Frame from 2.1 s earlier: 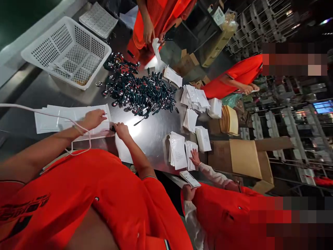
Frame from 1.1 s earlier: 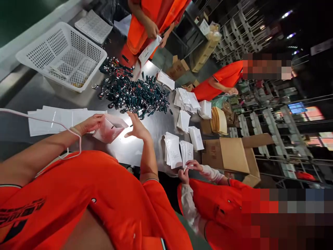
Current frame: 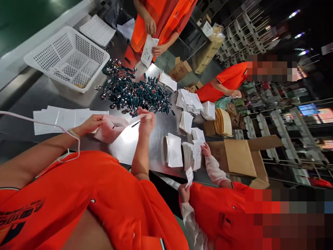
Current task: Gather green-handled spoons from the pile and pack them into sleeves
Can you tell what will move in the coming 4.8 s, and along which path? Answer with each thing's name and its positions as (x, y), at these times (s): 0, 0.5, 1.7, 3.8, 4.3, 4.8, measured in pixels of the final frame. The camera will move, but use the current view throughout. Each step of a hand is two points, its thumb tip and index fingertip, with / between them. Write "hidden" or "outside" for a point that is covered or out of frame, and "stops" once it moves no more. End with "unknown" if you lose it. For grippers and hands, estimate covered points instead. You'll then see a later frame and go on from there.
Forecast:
white packaging sleeve: (110, 128) (106, 128) (108, 132) (100, 110) hidden hidden
left hand: (108, 123)/(109, 121) (105, 120)/(103, 118) (110, 121)/(106, 118) (95, 102)/(91, 98) (92, 97)/(83, 88) (89, 115)/(82, 107)

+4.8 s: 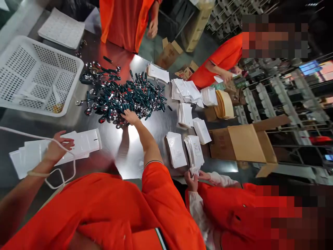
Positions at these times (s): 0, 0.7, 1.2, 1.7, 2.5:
bunch of green-handled spoons: hidden hidden hidden (127, 126) (98, 155)
left hand: (75, 142)/(66, 134) (77, 144)/(70, 139) (76, 147)/(72, 142) (86, 146)/(80, 138) (93, 132)/(93, 130)

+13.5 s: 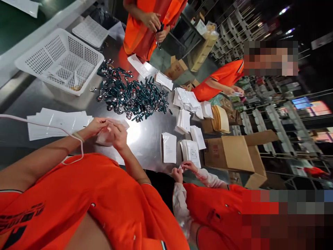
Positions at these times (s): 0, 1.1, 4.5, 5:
left hand: (113, 125)/(110, 125) (108, 125)/(106, 123) (73, 79)/(69, 78) (93, 123)/(93, 122)
right hand: (110, 128)/(108, 125) (129, 124)/(132, 125) (130, 116)/(130, 111) (123, 123)/(124, 121)

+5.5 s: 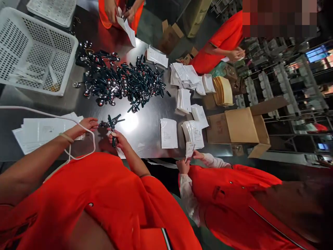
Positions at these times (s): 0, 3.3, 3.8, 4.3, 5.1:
left hand: (101, 123)/(98, 122) (72, 129)/(69, 125) (60, 116)/(56, 114) (54, 141)/(51, 138) (55, 153)/(55, 144)
right hand: (109, 133)/(106, 130) (117, 111)/(120, 113) (106, 131)/(101, 130) (116, 118)/(111, 118) (105, 133)/(99, 134)

